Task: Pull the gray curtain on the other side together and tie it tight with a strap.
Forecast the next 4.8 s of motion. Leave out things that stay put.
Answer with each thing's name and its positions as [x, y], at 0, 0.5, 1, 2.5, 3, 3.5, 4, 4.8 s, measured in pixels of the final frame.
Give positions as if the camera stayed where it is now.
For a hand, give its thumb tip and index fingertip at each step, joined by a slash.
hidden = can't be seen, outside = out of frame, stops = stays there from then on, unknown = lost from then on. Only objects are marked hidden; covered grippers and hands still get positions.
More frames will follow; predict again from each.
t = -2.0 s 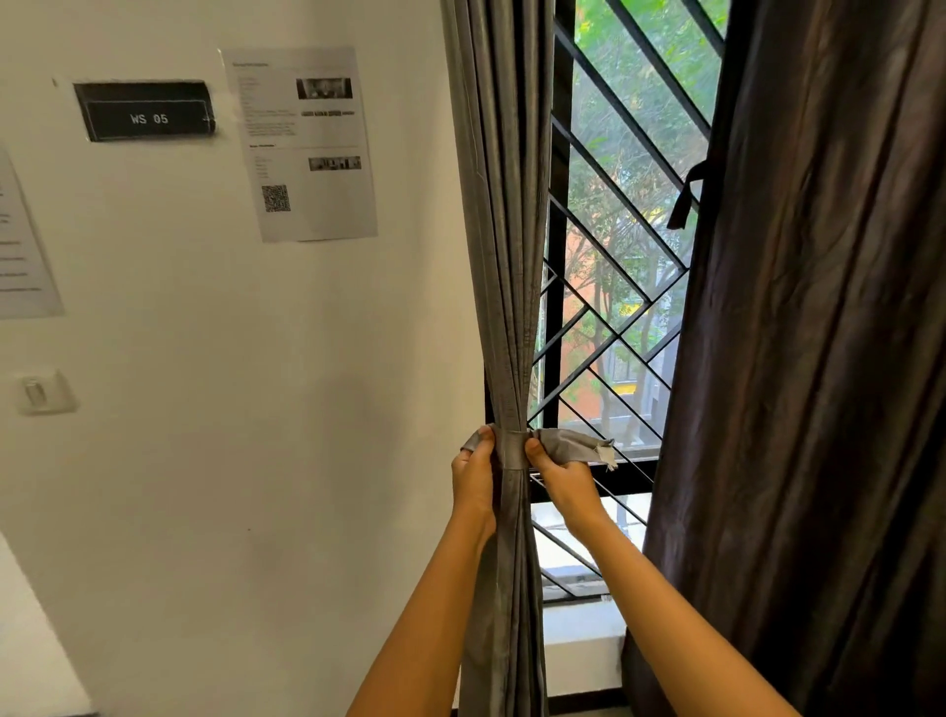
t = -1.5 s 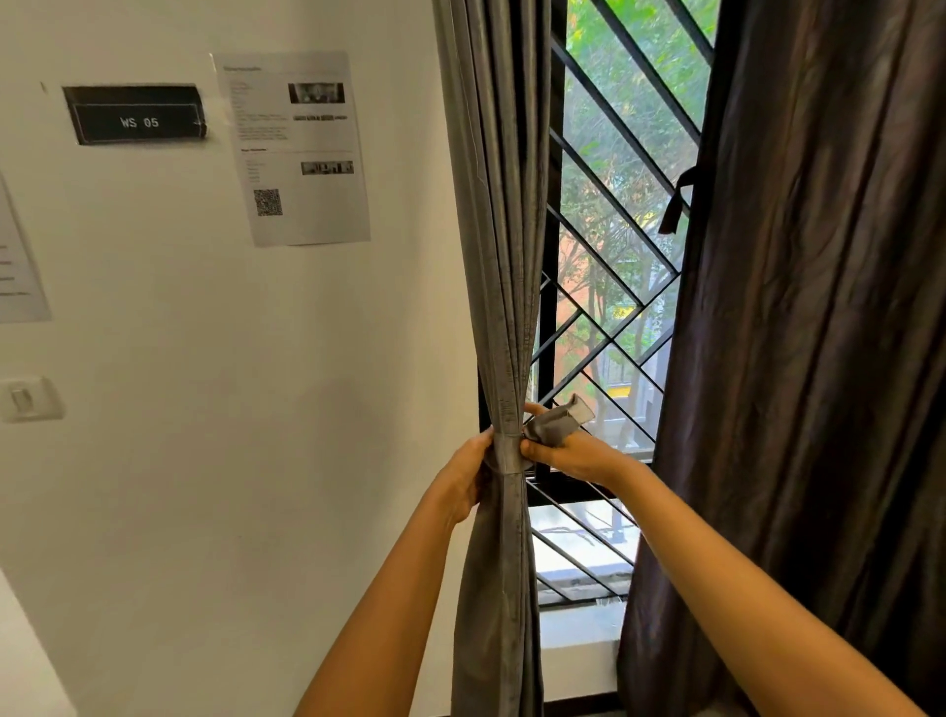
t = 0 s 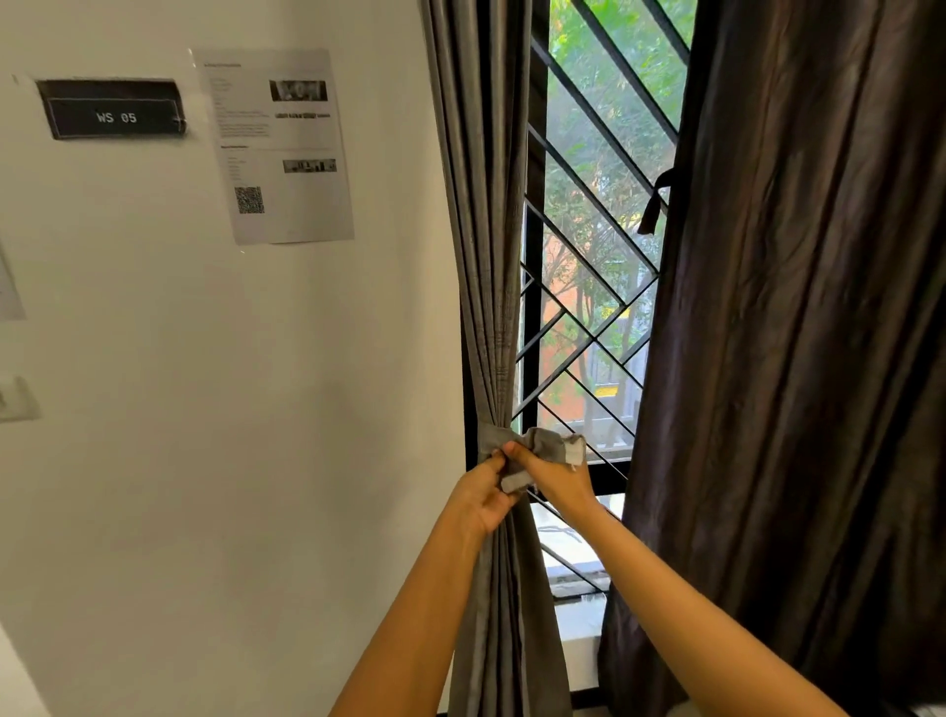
gray curtain: [492, 355] [489, 364] [473, 366] [460, 357] [471, 360] [471, 363] [473, 359] [479, 360]
gray strap: [510, 446] [506, 440] [477, 449] [468, 447] [473, 450] [471, 451] [476, 442] [480, 438]
left hand: [504, 452]/[517, 448] [494, 467]/[491, 466] [472, 454]/[475, 458] [472, 456]/[486, 460] [475, 465]/[486, 465] [469, 470]/[474, 464] [477, 480]/[440, 457] [497, 480]/[465, 474]
right hand: [509, 445]/[523, 449] [523, 440]/[529, 441] [477, 475]/[489, 474] [477, 460]/[471, 467] [484, 432]/[476, 441] [479, 450]/[487, 459] [489, 411]/[504, 412] [497, 400]/[507, 412]

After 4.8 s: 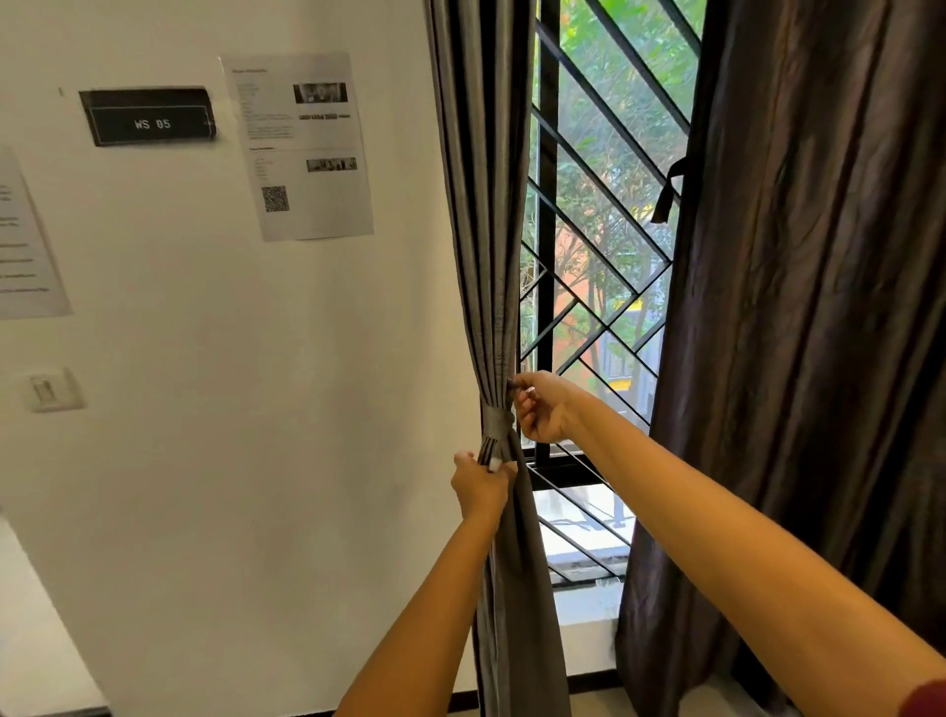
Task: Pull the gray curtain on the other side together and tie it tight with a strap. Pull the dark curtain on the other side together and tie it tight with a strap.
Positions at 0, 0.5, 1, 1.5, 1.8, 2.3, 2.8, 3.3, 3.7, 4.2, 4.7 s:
gray curtain: [494, 347] [695, 158] stops
gray strap: [495, 423] [479, 372] stops
dark brown curtain: [751, 340] [751, 340] [751, 340] [751, 340] [751, 340] [909, 115] [841, 112] [863, 117] [889, 112] [767, 130] [830, 154]
left hand: [513, 458]/[482, 453] [576, 405]/[550, 400] [681, 307]/[657, 300] [752, 221]/[715, 194] [786, 144]/[778, 83] [776, 83]/[770, 54] [715, 50]/[706, 45] [725, 71]/[733, 56] [733, 79]/[744, 71] [721, 52]/[704, 64] [744, 105]/[740, 95]
right hand: [512, 383]/[522, 393] [607, 377]/[619, 382] [732, 293]/[738, 296] [804, 225]/[816, 231] [849, 152]/[868, 137] [835, 74]/[884, 32] [739, 46]/[729, 28] [784, 54]/[823, 16] [838, 59]/[858, 28] [733, 9]/[756, 0] [743, 111]/[751, 94]

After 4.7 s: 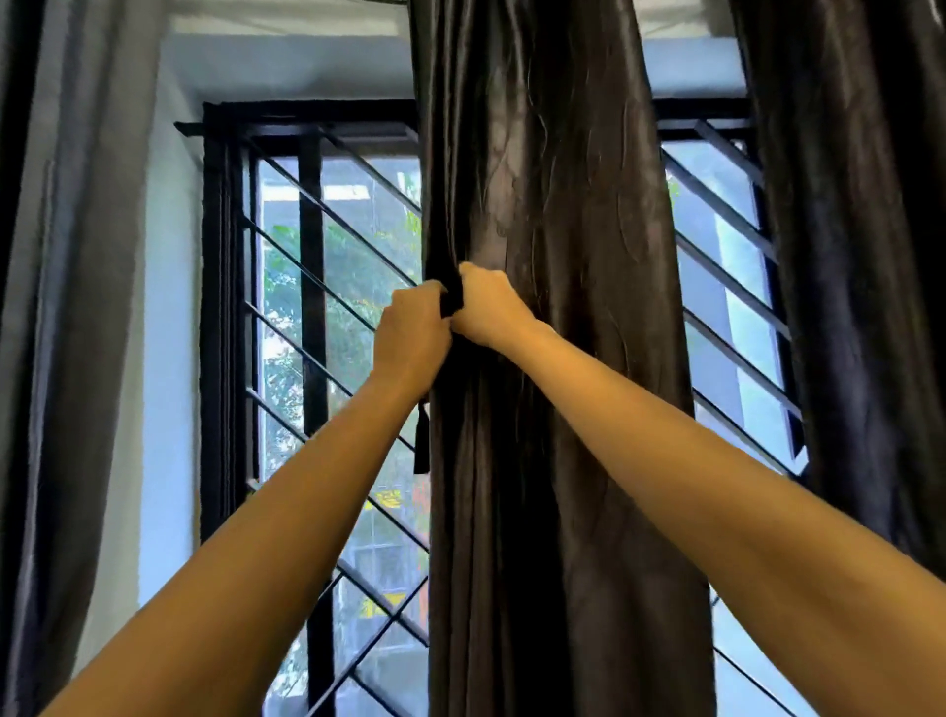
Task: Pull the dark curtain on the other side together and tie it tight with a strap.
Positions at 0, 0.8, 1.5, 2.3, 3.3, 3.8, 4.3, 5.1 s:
dark brown curtain: [547, 384] [530, 443] [546, 442] [539, 453] [532, 449] [522, 447] [489, 452] [492, 441]
left hand: [442, 314]/[442, 301] [449, 398]/[438, 373] [475, 396]/[474, 419] [499, 392]/[473, 419] [497, 400]/[485, 424] [473, 408]/[464, 426] [487, 404]/[499, 412] [485, 412]/[490, 395]
right hand: [445, 321]/[457, 300] [484, 403]/[519, 361] [492, 427]/[495, 422] [501, 435]/[493, 425] [466, 485]/[474, 467] [630, 403]/[659, 366] [508, 427]/[498, 408] [489, 439]/[493, 421]

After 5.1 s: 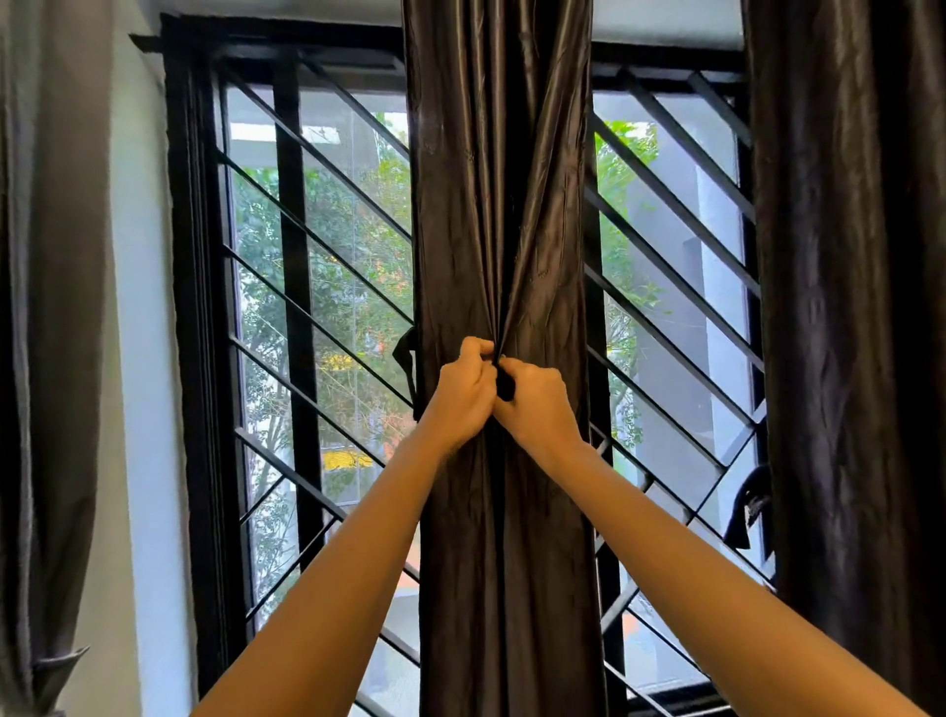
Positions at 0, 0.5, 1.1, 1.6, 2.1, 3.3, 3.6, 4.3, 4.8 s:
dark brown curtain: [503, 384] [504, 387] [505, 390] [513, 392] [523, 396] [540, 391] [534, 387] [533, 390] [551, 393]
left hand: [485, 362]/[489, 346] [433, 362]/[423, 356] [455, 355]/[435, 358] [444, 357]/[436, 369] [498, 351]/[499, 384] [522, 347]/[516, 376] [508, 346]/[502, 375] [511, 351]/[500, 375] [515, 362]/[513, 382]
right hand: [489, 388]/[493, 371] [517, 378]/[513, 362] [517, 377]/[517, 360] [521, 382]/[520, 369] [520, 376]/[516, 377] [546, 382]/[531, 359] [543, 386]/[532, 355] [547, 384]/[525, 376] [592, 335]/[599, 326]

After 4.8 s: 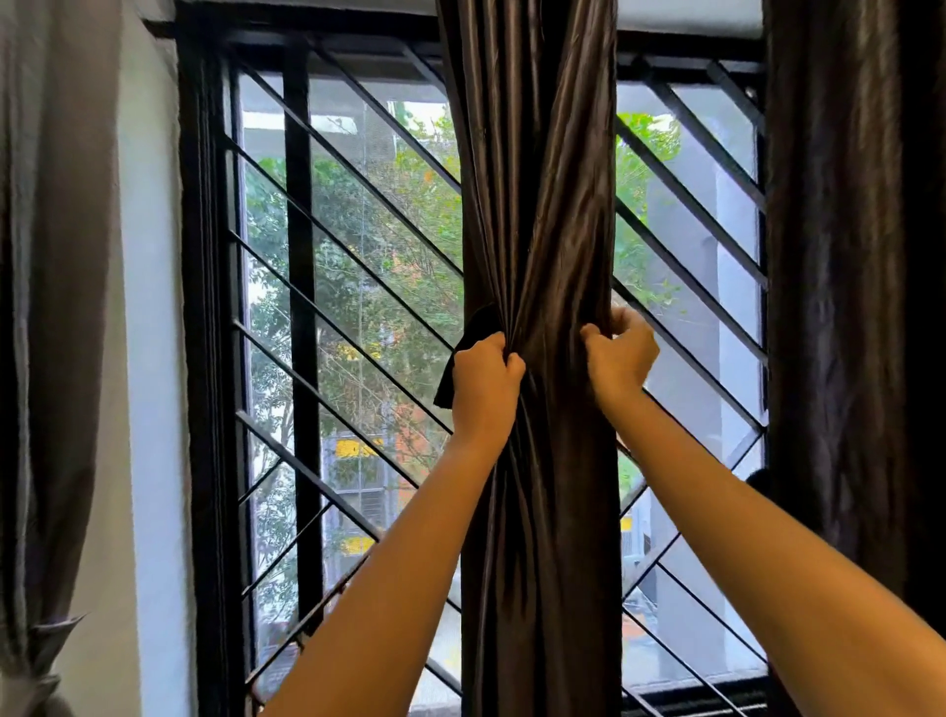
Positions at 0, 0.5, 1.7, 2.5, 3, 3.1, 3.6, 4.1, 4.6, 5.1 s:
dark brown curtain: [544, 384] [531, 384] [526, 376] [526, 374] [533, 374] [530, 374] [529, 370] stops
dark strap: [466, 340] [466, 340] [571, 330] [560, 304] [551, 307] [551, 305] [548, 306] [545, 309] stops
left hand: [508, 352]/[503, 372] [526, 361]/[515, 347] [512, 359]/[517, 304] [519, 335]/[510, 312] [515, 305]/[519, 351] [516, 303]/[513, 354] [511, 304]/[514, 346] [509, 312]/[512, 352] stops
right hand: [590, 327]/[597, 319] [531, 336]/[535, 311] [518, 334]/[524, 329] [518, 310]/[524, 320] [525, 310]/[529, 320] [531, 310]/[530, 318] [537, 311]/[538, 317] [535, 317]/[538, 314] stops

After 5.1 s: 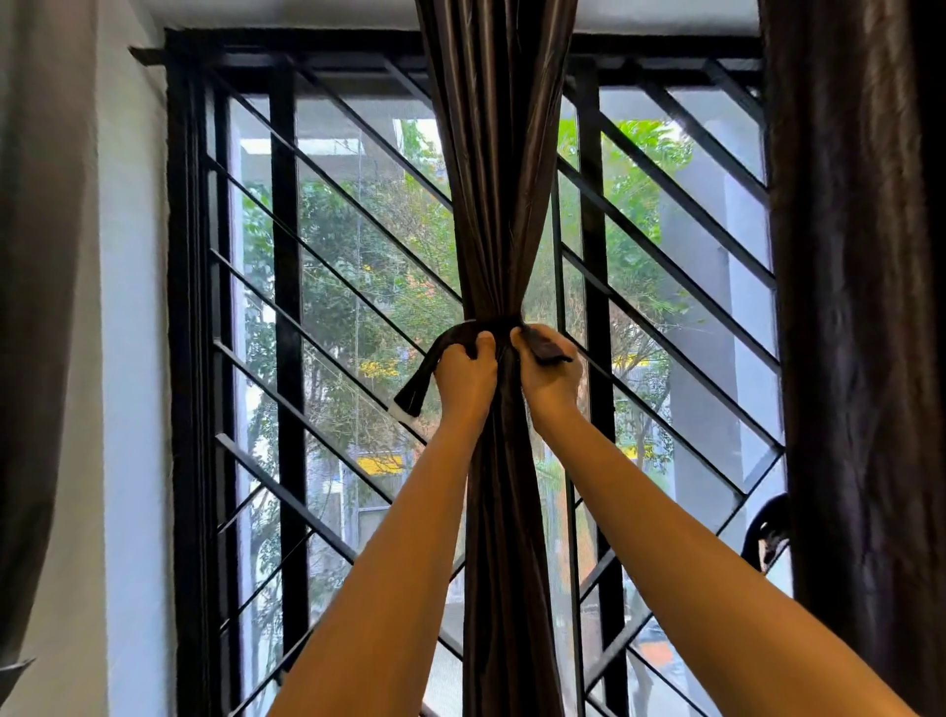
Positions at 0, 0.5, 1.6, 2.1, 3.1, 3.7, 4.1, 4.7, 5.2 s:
dark strap: [498, 327] [496, 327] [500, 324] [505, 322] [508, 325] [513, 325] [529, 319] stops
left hand: [483, 331]/[489, 365] [485, 325]/[493, 369] [493, 331]/[505, 355] [482, 324]/[509, 338] [518, 314]/[532, 358] [533, 347]/[506, 362] [519, 354]/[526, 355] [538, 317]/[548, 333] [530, 341]/[512, 303]
right hand: [518, 335]/[519, 329] [512, 331]/[508, 334] [514, 333]/[515, 331] [512, 327]/[508, 327] [513, 333]/[502, 337] [522, 327]/[535, 317] [528, 325]/[532, 321] [534, 326]/[546, 332] [547, 316]/[553, 307]

